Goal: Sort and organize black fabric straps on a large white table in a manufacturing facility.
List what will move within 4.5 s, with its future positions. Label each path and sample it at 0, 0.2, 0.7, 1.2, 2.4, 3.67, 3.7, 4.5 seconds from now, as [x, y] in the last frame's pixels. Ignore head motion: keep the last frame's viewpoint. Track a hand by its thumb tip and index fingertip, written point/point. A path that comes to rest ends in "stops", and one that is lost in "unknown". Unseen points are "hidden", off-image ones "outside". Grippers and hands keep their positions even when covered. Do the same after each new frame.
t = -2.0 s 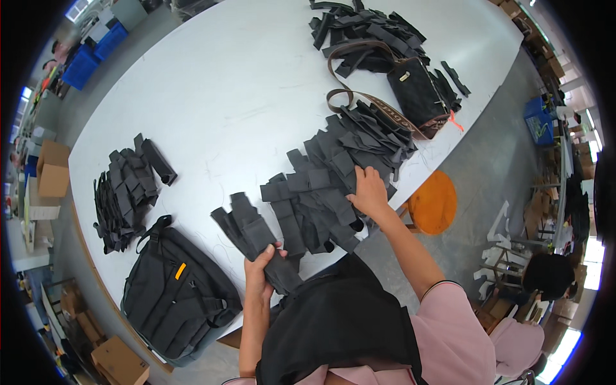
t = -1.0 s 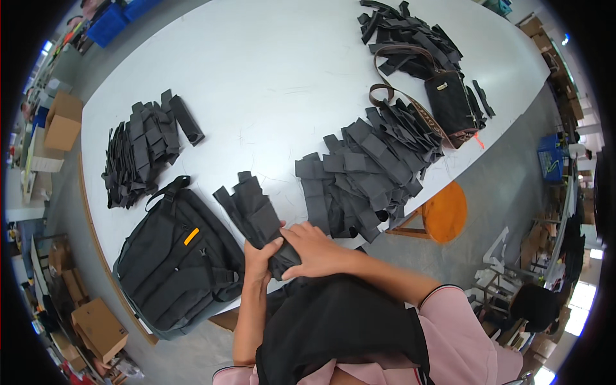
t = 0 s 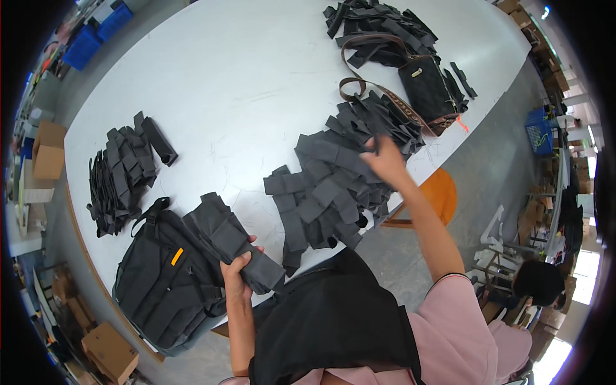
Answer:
bundle of black fabric straps: [234, 243] [248, 235] [234, 241] [254, 218] [249, 240] [223, 258] [221, 258] [224, 251]
handful of black fabric straps: hidden [343, 152] [357, 160] [294, 201] hidden hidden hidden hidden
left hand: [249, 256]/[245, 235] [263, 252]/[260, 230] [245, 263]/[246, 237] [273, 230]/[261, 215] [264, 250]/[259, 233] [225, 267]/[235, 247] [224, 269]/[235, 248] [231, 266]/[236, 249]
right hand: [362, 157]/[368, 145] [342, 166]/[351, 147] [365, 178]/[361, 171] [293, 228]/[295, 206] [266, 244]/[264, 218] [340, 199]/[336, 171] [344, 195]/[337, 167] [336, 202]/[342, 174]

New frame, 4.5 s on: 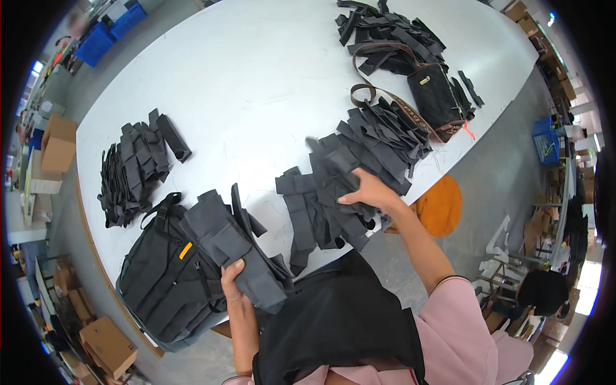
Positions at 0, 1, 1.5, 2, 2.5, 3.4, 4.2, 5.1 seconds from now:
bundle of black fabric straps: [231, 248] [228, 225] [130, 168] [141, 152] hidden hidden hidden hidden
bundle of black fabric straps: hidden hidden hidden hidden hidden [267, 217] [252, 244] [253, 236]
handful of black fabric straps: [339, 181] [259, 193] [148, 157] hidden hidden hidden hidden hidden
left hand: [238, 262]/[243, 247] [239, 232]/[225, 220] [134, 170]/[109, 170] [155, 165]/[131, 158] [286, 225]/[272, 211] [273, 227]/[267, 204] [275, 251]/[265, 231] [273, 241]/[266, 223]
right hand: [342, 203]/[348, 177] [263, 224]/[265, 210] [142, 177]/[156, 166] [162, 170]/[167, 145] [330, 221]/[328, 202] [328, 160]/[335, 145] [307, 212]/[328, 187] [349, 178]/[359, 146]

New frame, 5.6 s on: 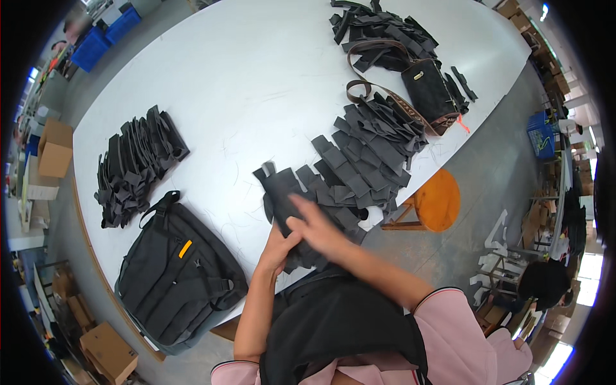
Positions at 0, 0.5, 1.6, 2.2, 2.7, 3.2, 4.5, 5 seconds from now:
bundle of black fabric straps: [287, 207] [253, 230] [252, 246] [275, 223] [246, 245] [237, 254] [233, 253] [231, 262]
small stack of black fabric straps: hidden hidden hidden hidden hidden [323, 223] [326, 212] [350, 202]
left hand: [294, 231]/[290, 211] [273, 242]/[265, 220] [267, 252]/[267, 240] [291, 242]/[285, 229] [264, 253]/[257, 233] [255, 263]/[250, 232] [239, 269]/[246, 248] [243, 281]/[247, 257]
right hand: [293, 219]/[295, 197] [342, 176]/[351, 155] [348, 224]/[345, 201] [288, 256]/[298, 228] [322, 218]/[334, 187] [366, 200]/[360, 170] [335, 238]/[345, 211] [324, 211]/[341, 193]

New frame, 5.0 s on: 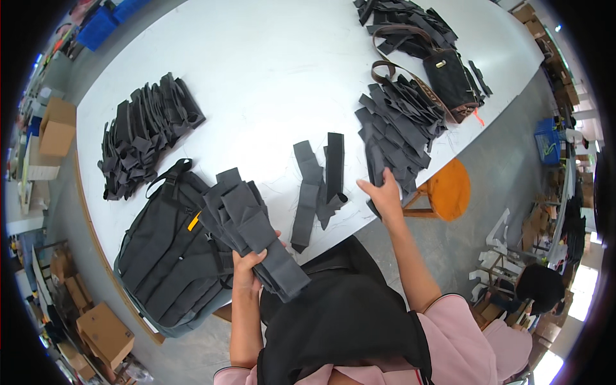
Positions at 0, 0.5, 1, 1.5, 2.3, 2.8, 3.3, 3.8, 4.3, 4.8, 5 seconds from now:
bundle of black fabric straps: [252, 231] [240, 236] [283, 197] [233, 217] [213, 204] [214, 131] [132, 132] hidden hidden hidden hidden
small stack of black fabric straps: [376, 178] [387, 177] [387, 175] [298, 108] [290, 107] [240, 103] hidden hidden hidden hidden hidden
left hand: [265, 253]/[269, 227] [257, 254]/[266, 208] [289, 211]/[292, 199] [245, 229]/[244, 212] [229, 215]/[229, 194] [229, 137]/[223, 132] [138, 144]/[108, 143] [113, 142]/[101, 155] [170, 155]/[172, 157] [180, 210]/[188, 214] [268, 293]/[274, 280]
right hand: [351, 184]/[367, 170] [381, 198]/[363, 176] [374, 189]/[376, 183] [331, 112]/[328, 92] [315, 104]/[308, 98] [238, 123]/[247, 112] [149, 133]/[167, 107] [187, 112]/[191, 92] [299, 149]/[297, 135] [306, 155]/[300, 144] [325, 165]/[316, 157]

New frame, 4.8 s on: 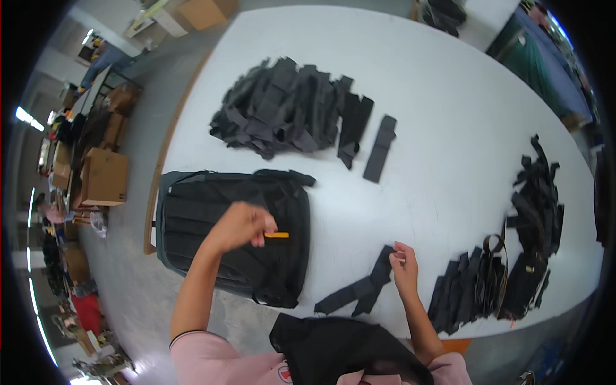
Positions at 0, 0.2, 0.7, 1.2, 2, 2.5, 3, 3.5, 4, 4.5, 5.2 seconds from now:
bundle of black fabric straps: [364, 286] [364, 286] [369, 275] [345, 286] [264, 349] [265, 348] [335, 313] [381, 320] [407, 305] [418, 301] [424, 291]
left hand: [269, 227]/[273, 236] [278, 329]/[290, 323] [349, 300]/[348, 271] [339, 298]/[342, 279] [266, 346]/[253, 339] [275, 352]/[262, 343] [335, 307]/[336, 306] [390, 320]/[390, 303] [418, 315]/[413, 297] [429, 308]/[421, 293] [437, 300]/[432, 284]
right hand: [391, 258]/[395, 245] [396, 279]/[397, 269] [365, 293]/[382, 280] [422, 294]/[425, 290] [346, 323]/[336, 317] [378, 320]/[368, 313] [398, 332]/[397, 323] [382, 355]/[395, 337] [488, 287]/[489, 286] [490, 283]/[498, 276] [491, 302]/[492, 293]

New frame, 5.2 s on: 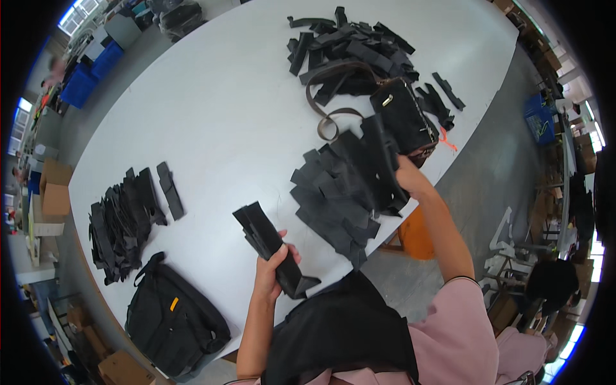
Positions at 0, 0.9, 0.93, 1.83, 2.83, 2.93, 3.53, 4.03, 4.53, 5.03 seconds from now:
bundle of black fabric straps: [271, 248] [260, 262] [262, 260] [251, 265] [271, 251] [266, 253] [257, 260] [254, 265] [262, 258] [250, 265]
left hand: [286, 245]/[284, 232] [272, 264]/[275, 255] [270, 264]/[273, 255] [262, 271]/[260, 255] [280, 252]/[278, 245] [277, 251]/[277, 243] [269, 263]/[268, 254] [266, 267]/[266, 258] [269, 254]/[270, 249] [264, 274]/[260, 253]
right hand: [381, 174]/[376, 166] [367, 187]/[367, 173] [361, 186]/[364, 173] [335, 213]/[335, 188] [288, 269]/[290, 242] [285, 278]/[283, 246] [363, 183]/[364, 170] [339, 198]/[347, 186] [318, 227]/[314, 216] [295, 274]/[283, 254]

